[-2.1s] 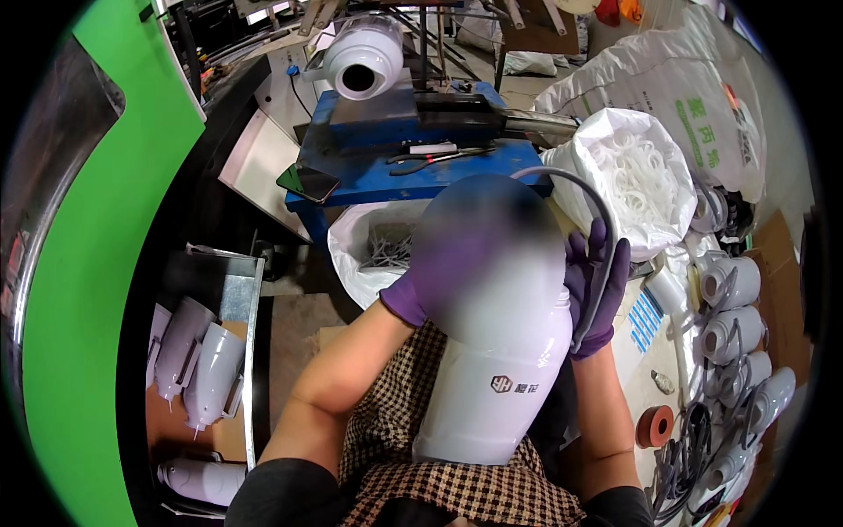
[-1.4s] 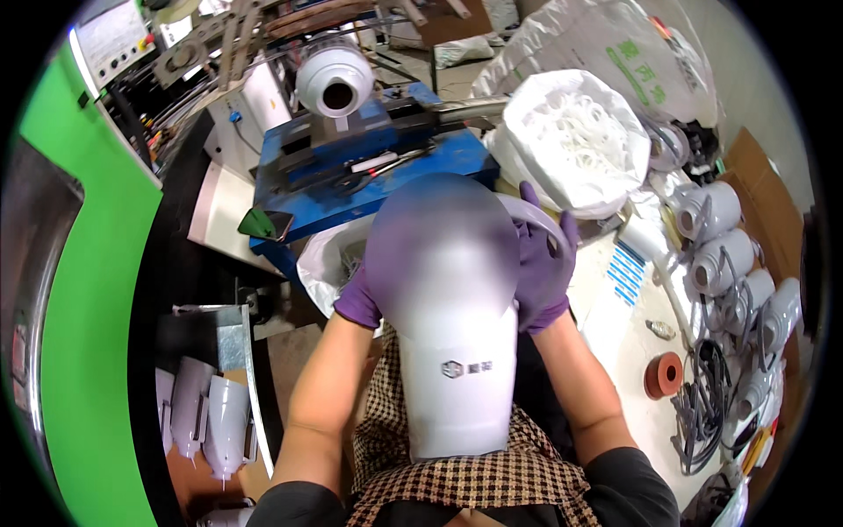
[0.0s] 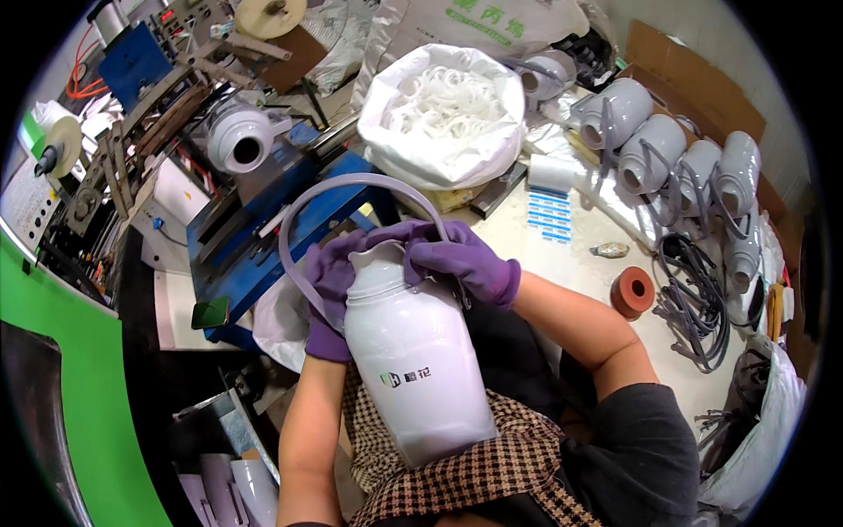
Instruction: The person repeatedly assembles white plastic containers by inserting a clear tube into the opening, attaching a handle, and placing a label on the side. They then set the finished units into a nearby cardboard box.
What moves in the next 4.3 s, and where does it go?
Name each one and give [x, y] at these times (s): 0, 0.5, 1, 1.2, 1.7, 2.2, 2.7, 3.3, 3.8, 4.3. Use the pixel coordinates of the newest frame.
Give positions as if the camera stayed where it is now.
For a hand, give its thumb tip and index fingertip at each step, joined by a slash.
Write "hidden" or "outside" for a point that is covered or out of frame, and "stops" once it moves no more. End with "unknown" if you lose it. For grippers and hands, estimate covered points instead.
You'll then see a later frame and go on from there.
white plastic flask shell: [414, 356] [394, 355] [375, 367] [363, 377] [478, 344] hidden hidden hidden hidden [661, 127]
gray curved carry handle: [353, 179] [409, 167] [375, 172] [361, 174] [606, 285] hidden hidden hidden hidden [647, 169]
white plastic flask shell: [257, 490] [257, 490] [257, 490] [257, 490] [257, 490] [257, 490] [257, 490] [249, 485] [326, 412] [304, 353]
left hand: [319, 256]/[345, 243] [363, 376]/[356, 357] [351, 373]/[343, 356] [353, 377]/[345, 359] [390, 363]/[386, 345] [301, 425]/[305, 415] outside [267, 505]/[249, 509] [394, 430]/[354, 403] [374, 382]/[358, 354]
right hand: [414, 235]/[385, 230] [466, 258]/[455, 239] [423, 346]/[419, 340] [405, 265]/[397, 270] [544, 237]/[531, 198] unknown

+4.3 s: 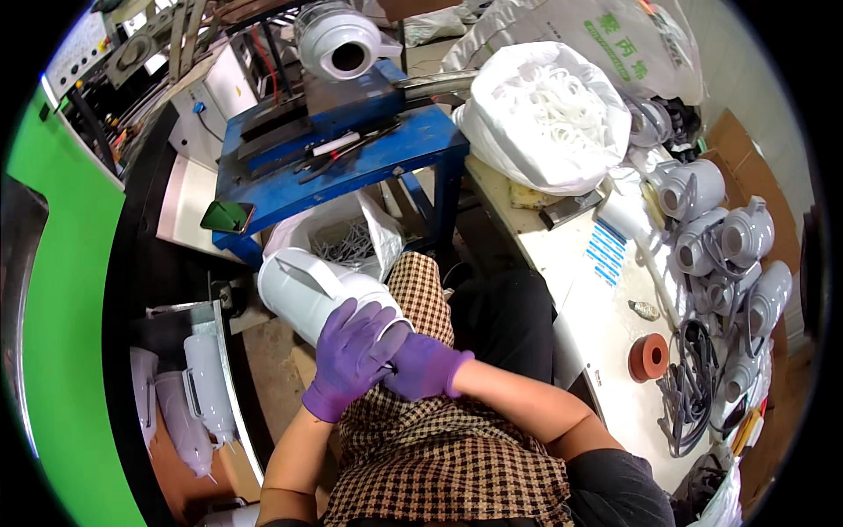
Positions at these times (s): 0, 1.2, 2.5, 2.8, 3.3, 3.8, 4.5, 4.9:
white plastic flask shell: [323, 296] [344, 361] [327, 346] [328, 342] [327, 306] [410, 314] [408, 308] [317, 301]
small blue label sticker: hidden hidden hidden hidden hidden [595, 260] [434, 229] hidden
left hand: [397, 355]/[395, 322] [361, 390]/[324, 347] [389, 380]/[367, 336] [389, 380]/[370, 331] [384, 412]/[378, 395] [413, 438]/[445, 430] [404, 440]/[401, 423] [315, 409]/[270, 376]
right hand: [385, 379]/[381, 360] [549, 121]/[554, 114] [368, 384]/[364, 376] [376, 384]/[369, 377] [534, 317]/[537, 296] [599, 266]/[603, 263] [440, 228]/[463, 173] [343, 135]/[348, 86]

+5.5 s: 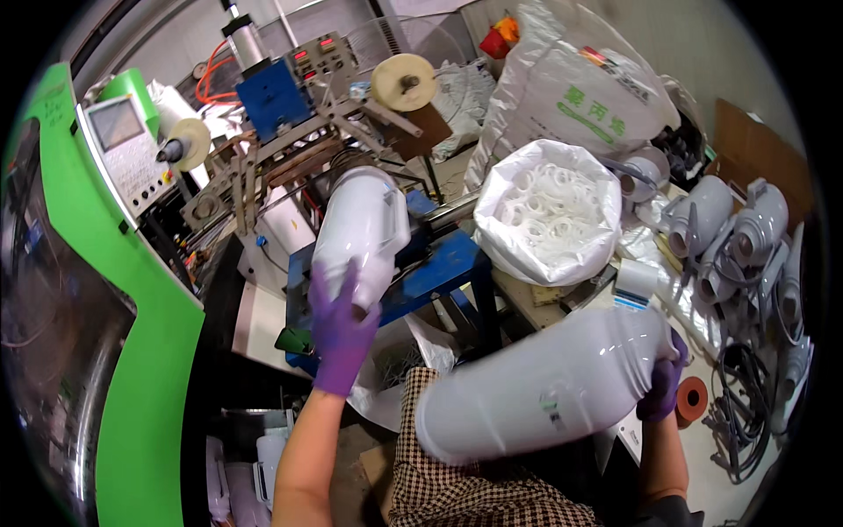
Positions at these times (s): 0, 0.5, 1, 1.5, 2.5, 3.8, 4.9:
white plastic flask shell: [358, 235] [353, 190] [361, 193] stops
white plastic flask shell: [547, 389] [524, 397] [462, 403] [485, 420] [457, 434] [422, 435] [479, 427]
gray curved carry handle: hidden hidden [748, 372] [767, 317] [424, 293] [382, 261] [456, 254]
left hand: [366, 304]/[349, 259] [444, 241]/[440, 193] [422, 289]/[451, 293] [451, 308]/[470, 319] [403, 321]/[414, 331] [340, 321]/[399, 344] [423, 324]/[466, 324]
right hand: [651, 355]/[639, 318] [533, 347]/[519, 319] [706, 365]/[715, 361] [758, 348]/[764, 330] [513, 295]/[489, 300] [471, 354]/[458, 297] [492, 323]/[478, 324]

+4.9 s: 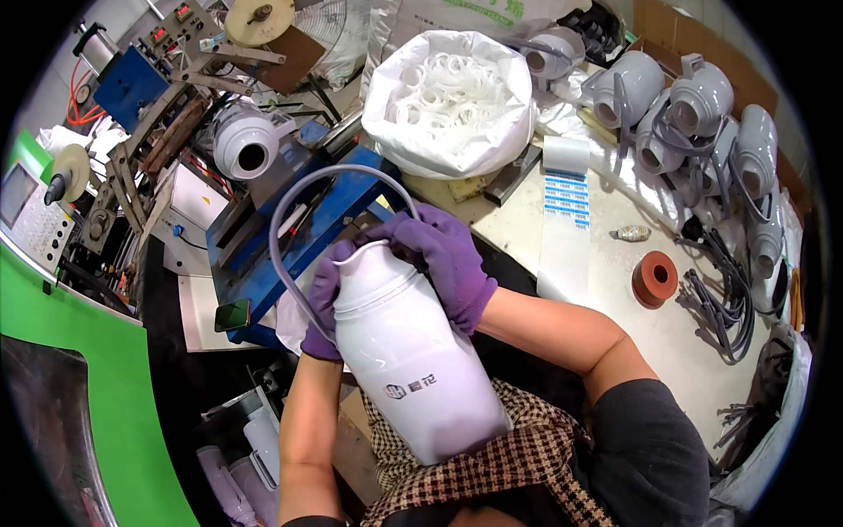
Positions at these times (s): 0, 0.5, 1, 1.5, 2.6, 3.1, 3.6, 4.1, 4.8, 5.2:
white plastic flask shell: [415, 356] [442, 345] [607, 33] hidden hidden hidden hidden hidden hidden hidden
gray curved carry handle: [336, 169] [407, 150] hidden hidden hidden hidden hidden hidden hidden hidden
white plastic flask shell: outside outside outside outside outside outside [319, 440] [326, 437] stops
white plastic flask shell: [263, 445] [263, 445] [263, 445] [263, 445] [263, 445] [263, 445] [263, 445] [263, 445] [249, 442] [270, 403]
left hand: [323, 256]/[375, 242] [373, 250]/[388, 241] [323, 400]/[308, 390] outside outside outside [328, 503]/[331, 504] [317, 453]/[312, 454] [240, 441]/[234, 441] [299, 401]/[297, 400]
right hand: [395, 232]/[382, 239] [449, 231]/[432, 236] [601, 56]/[577, 60] [544, 155]/[533, 146] [495, 275]/[487, 271] unknown

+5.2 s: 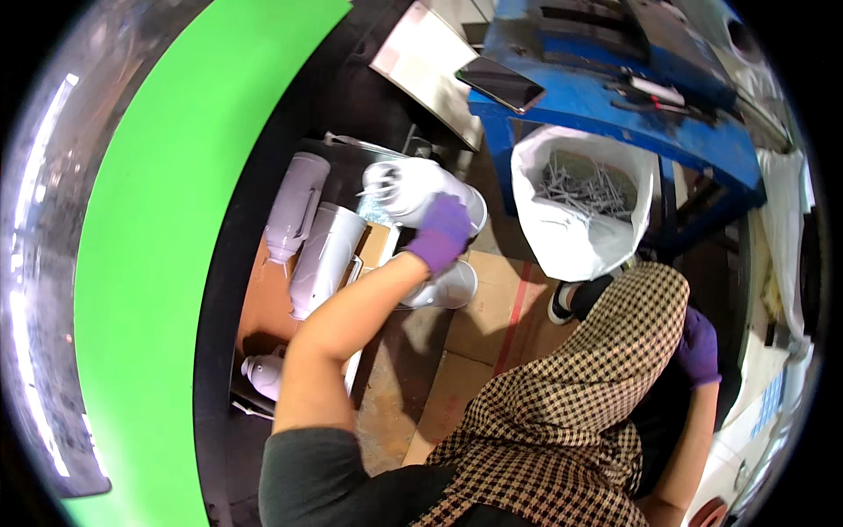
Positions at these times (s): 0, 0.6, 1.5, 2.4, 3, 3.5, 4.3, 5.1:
white plastic flask shell: [424, 195] [438, 220] stops
white plastic flask shell: [325, 258] [325, 258] [307, 319] [406, 352] stops
white plastic flask shell: [266, 375] [266, 375] [266, 375] [266, 375] [298, 387] [302, 376] [555, 372] hidden
left hand: [458, 226]/[456, 221] [406, 252]/[408, 249] [277, 358]/[270, 365] [419, 358]/[407, 351] [323, 387]/[293, 411] [348, 379]/[297, 387] [448, 357]/[492, 336] [572, 432]/[555, 362]
right hand: [675, 327]/[676, 309] [678, 336]/[681, 317] [670, 320]/[672, 304] [673, 315]/[673, 296] [671, 314]/[670, 299] [673, 320]/[677, 307] [651, 318]/[655, 288] [601, 444]/[625, 439]

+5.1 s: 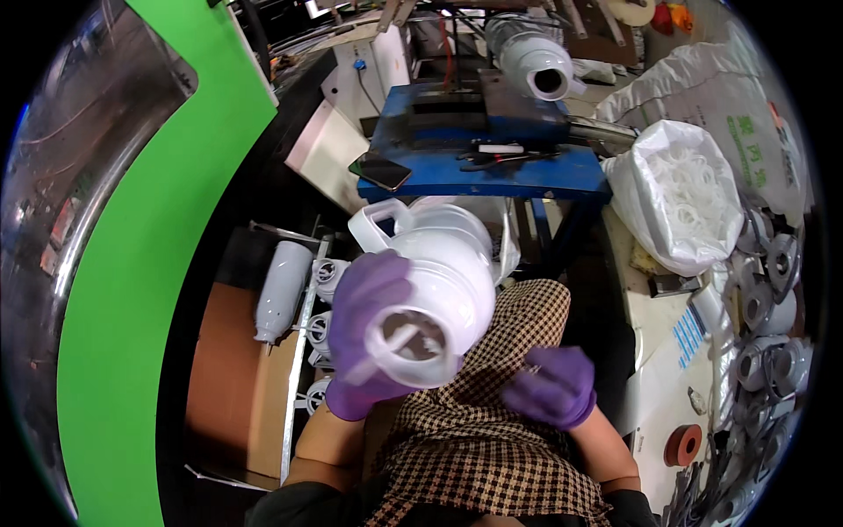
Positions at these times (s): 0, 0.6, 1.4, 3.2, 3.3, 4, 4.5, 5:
white plastic flask shell: [428, 290] [471, 295] [529, 295] [539, 321] [543, 320] [541, 313] [422, 300] [424, 342]
small blue label sticker: hidden hidden [679, 362] hidden hidden [572, 266] hidden hidden
left hand: [457, 352]/[415, 285] [505, 335]/[512, 317] [474, 401]/[504, 385] [507, 442]/[533, 447] [505, 441]/[532, 447] [493, 428]/[519, 440] [434, 371]/[414, 338] [453, 363]/[433, 322]
right hand: [505, 388]/[517, 370] [494, 377]/[494, 339] [677, 368]/[683, 363] [691, 371]/[695, 363] [690, 374]/[693, 364] [578, 266]/[587, 220] [693, 209]/[694, 201] [660, 234]/[652, 211]

